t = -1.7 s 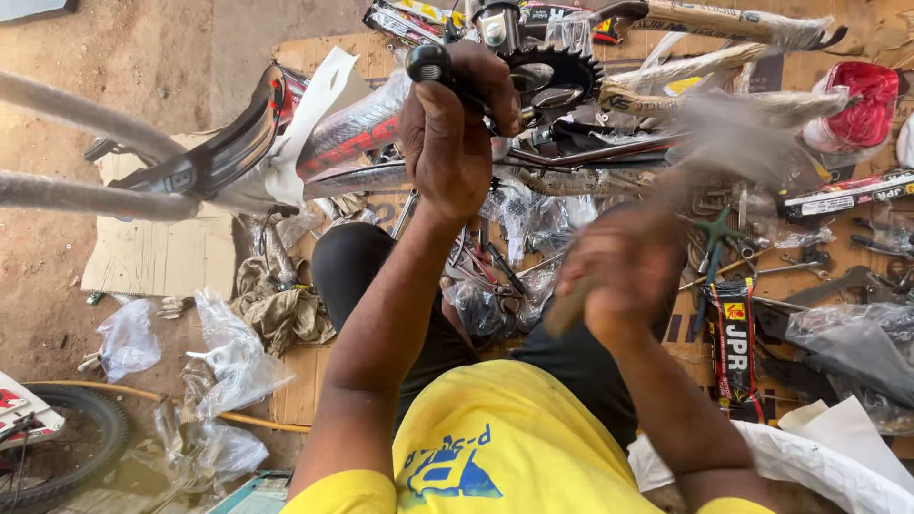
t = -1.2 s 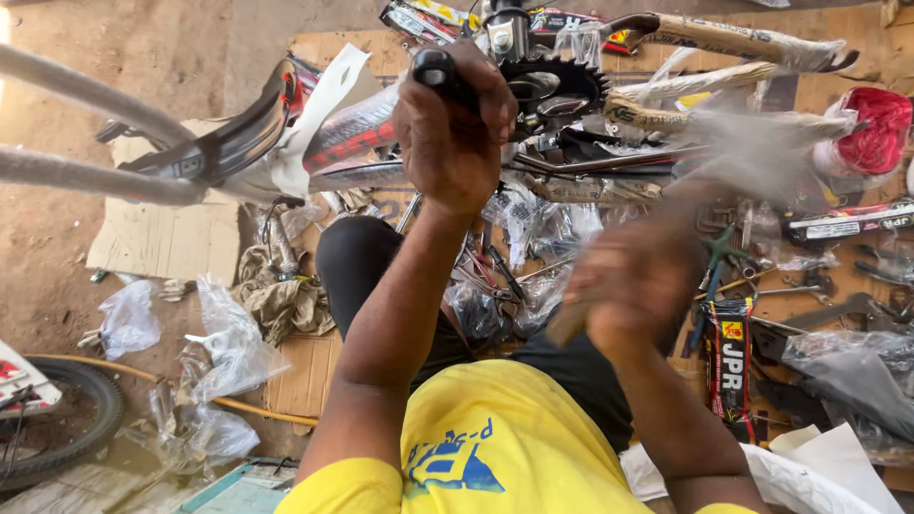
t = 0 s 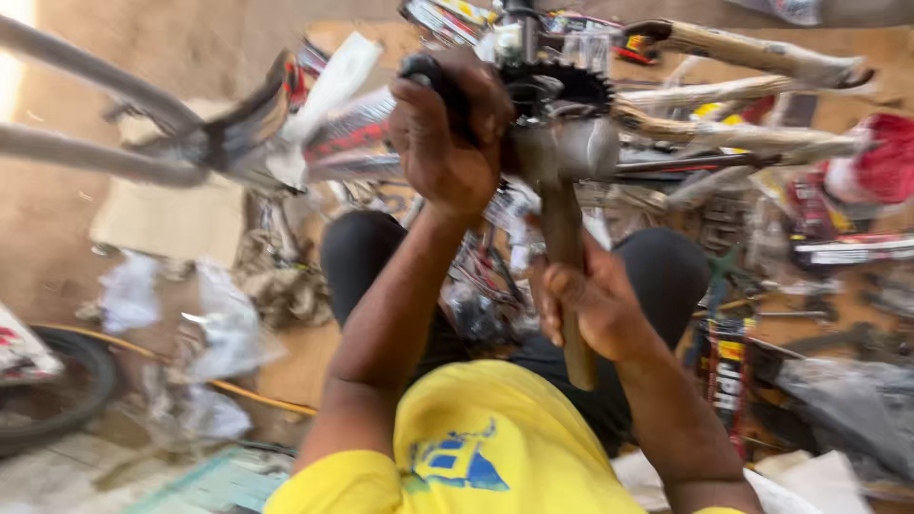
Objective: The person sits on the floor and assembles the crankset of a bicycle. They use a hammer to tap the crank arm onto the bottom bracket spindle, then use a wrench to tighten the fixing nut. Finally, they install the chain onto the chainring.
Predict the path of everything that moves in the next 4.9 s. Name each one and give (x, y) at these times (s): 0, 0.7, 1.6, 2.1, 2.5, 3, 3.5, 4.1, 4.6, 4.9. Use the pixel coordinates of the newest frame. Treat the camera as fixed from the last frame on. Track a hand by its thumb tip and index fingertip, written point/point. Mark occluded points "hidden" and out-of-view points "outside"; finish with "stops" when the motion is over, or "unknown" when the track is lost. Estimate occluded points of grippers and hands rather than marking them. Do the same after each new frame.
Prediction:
hammer with wooden handle: (560, 207) (591, 214) (546, 218) (541, 273) (726, 152) (621, 82) (629, 68) (629, 71) (638, 58) (645, 59)
black chainring with crank arm: (550, 89) (525, 102) (529, 103) (562, 105) (512, 127) (487, 139) (493, 134) (499, 126) (525, 90) (516, 105)
plastic-wrapped bicycle frame: (357, 131) (357, 131) (357, 131) (357, 131) (357, 131) (383, 99) (398, 84) (400, 87) (419, 75) (389, 99)
left hand: (409, 98)/(487, 94) (479, 182)/(470, 169) (488, 196)/(461, 165) (515, 161)/(495, 126) (496, 216)/(457, 165) (592, 212)/(588, 160) (454, 205)/(420, 173) (428, 180)/(380, 142) (435, 120)/(401, 55) (748, 141)/(810, 59)
right hand: (559, 277)/(537, 232) (555, 229)/(564, 219) (521, 250)/(528, 241) (537, 308)/(538, 295) (707, 211)/(741, 180) (678, 97)/(665, 73) (681, 89)/(671, 60) (681, 90)/(675, 53) (685, 79)/(685, 50) (691, 80)/(700, 52)

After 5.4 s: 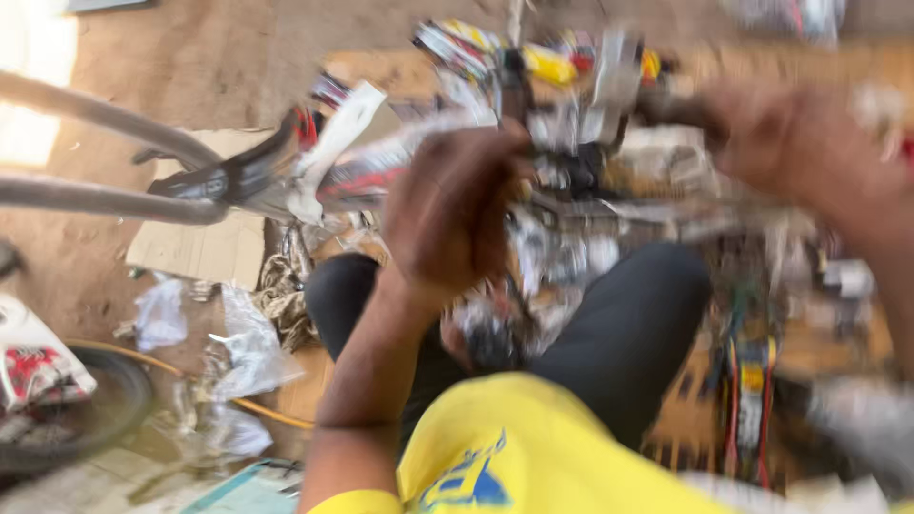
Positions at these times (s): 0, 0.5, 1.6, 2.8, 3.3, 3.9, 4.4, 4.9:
hammer with wooden handle: (646, 103) (502, 257) hidden hidden hidden (402, 309) stops
black chainring with crank arm: (543, 164) (512, 114) (514, 71) (514, 83) (511, 86) (502, 85) (507, 93) (512, 91)
plastic-wrapped bicycle frame: (374, 164) (365, 127) (334, 107) (348, 99) stops
small metal nut: hidden hidden hidden (485, 116) (485, 115) (500, 119) (513, 123) (499, 119)
left hand: (474, 145)/(475, 121) (411, 167)/(416, 142) (502, 180)/(496, 156) (540, 163)/(538, 161) (540, 172)/(538, 165) (537, 169)/(534, 156) (546, 179)/(528, 173) (540, 183)/(531, 169)
right hand: (711, 118)/(712, 92) (476, 291)/(485, 278) (492, 262)/(489, 248) (498, 122)/(496, 112) (496, 125)/(482, 108) (575, 148)/(571, 114) (513, 130)/(517, 115) (507, 132)/(512, 120)

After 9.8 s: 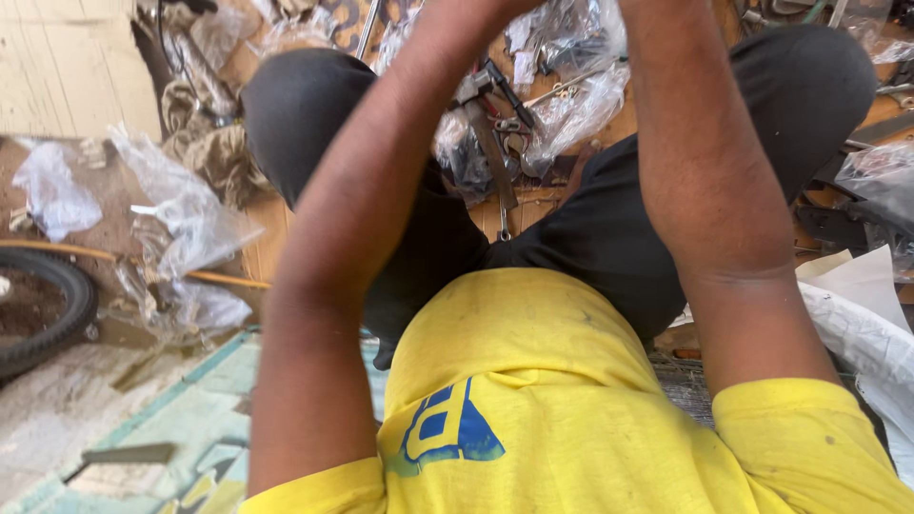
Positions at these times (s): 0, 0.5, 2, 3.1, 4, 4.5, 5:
left hand: (538, 1)/(532, 4) outside outside outside outside outside outside

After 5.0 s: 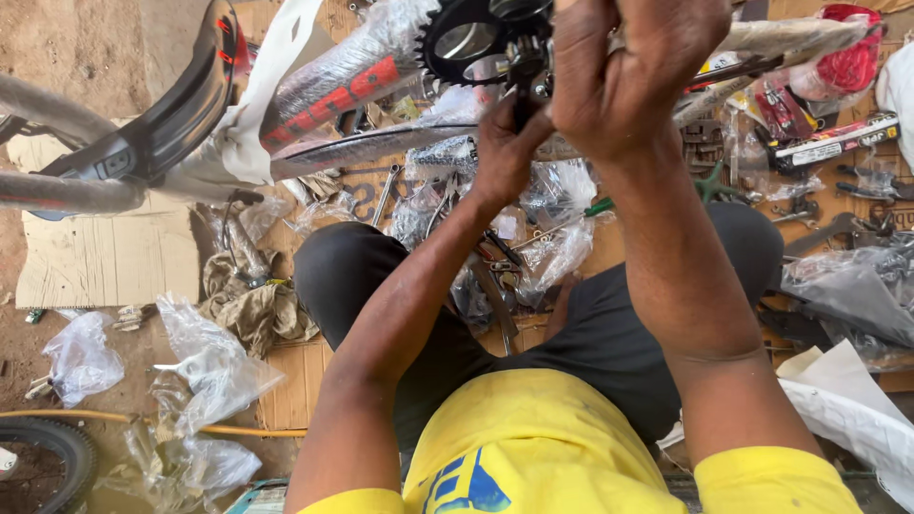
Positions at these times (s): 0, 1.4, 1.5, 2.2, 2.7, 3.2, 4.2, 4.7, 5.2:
black chainring with crank arm: (507, 31) (524, 33) (526, 34) (518, 30) (523, 43) (467, 31) stops
plastic-wrapped bicycle frame: (343, 89) (343, 89) (343, 89) (343, 89) (343, 89) (343, 89) (342, 111) (326, 121) (319, 96)
small steel wrench: hidden (559, 113) (558, 116) (543, 94) (546, 108) (536, 135) hidden hidden hidden
small metal nut: hidden (548, 80) (551, 79) (540, 63) (548, 77) (530, 65) hidden hidden hidden
left hand: (552, 115)/(549, 121) (522, 116)/(539, 118) (523, 117)/(539, 111) (515, 107)/(532, 106) (519, 124)/(534, 116) (404, 121)/(439, 116) (473, 135)/(410, 38) (483, 130)/(401, 38) (472, 99)/(398, 39)
right hand: outside/(584, 21) (578, 111)/(551, 127) (578, 114)/(546, 134) (563, 109)/(524, 127) (560, 130)/(522, 153) (532, 159)/(531, 168) (493, 243)/(482, 240) (488, 241)/(475, 239) (471, 228)/(455, 217)

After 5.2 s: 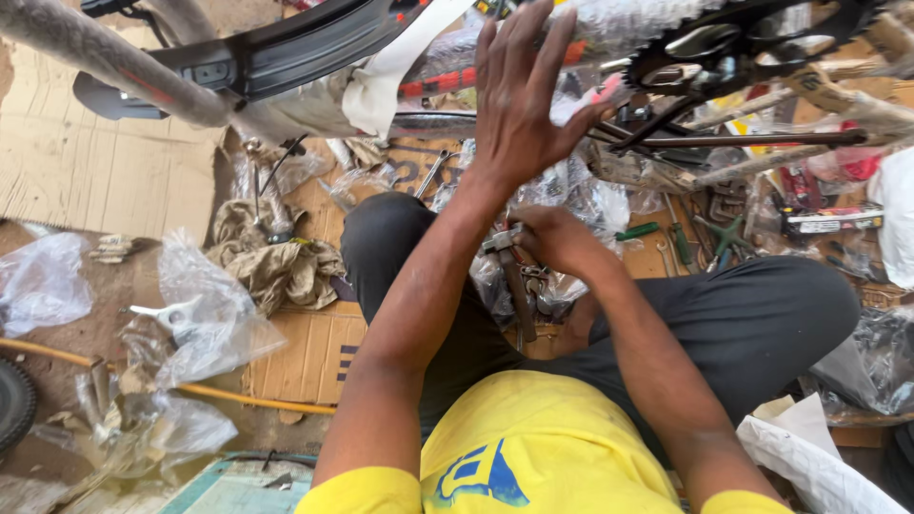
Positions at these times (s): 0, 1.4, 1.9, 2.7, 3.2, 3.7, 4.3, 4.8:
plastic-wrapped bicycle frame: (464, 60) (492, 42) stops
left hand: (608, 108)/(563, 25) (550, 70)/(562, 100) (542, 74)/(554, 105) (542, 75)/(554, 98) (547, 65)/(559, 89) (558, 74)/(567, 81) (545, 48)/(556, 59) (548, 64)/(563, 90)
right hand: (523, 233)/(508, 217) (788, 60)/(788, 37) (799, 52)/(793, 34) (787, 65)/(779, 51) (788, 66)/(778, 55) (755, 84)/(753, 69) (580, 167)/(579, 161) (583, 158)/(577, 155)

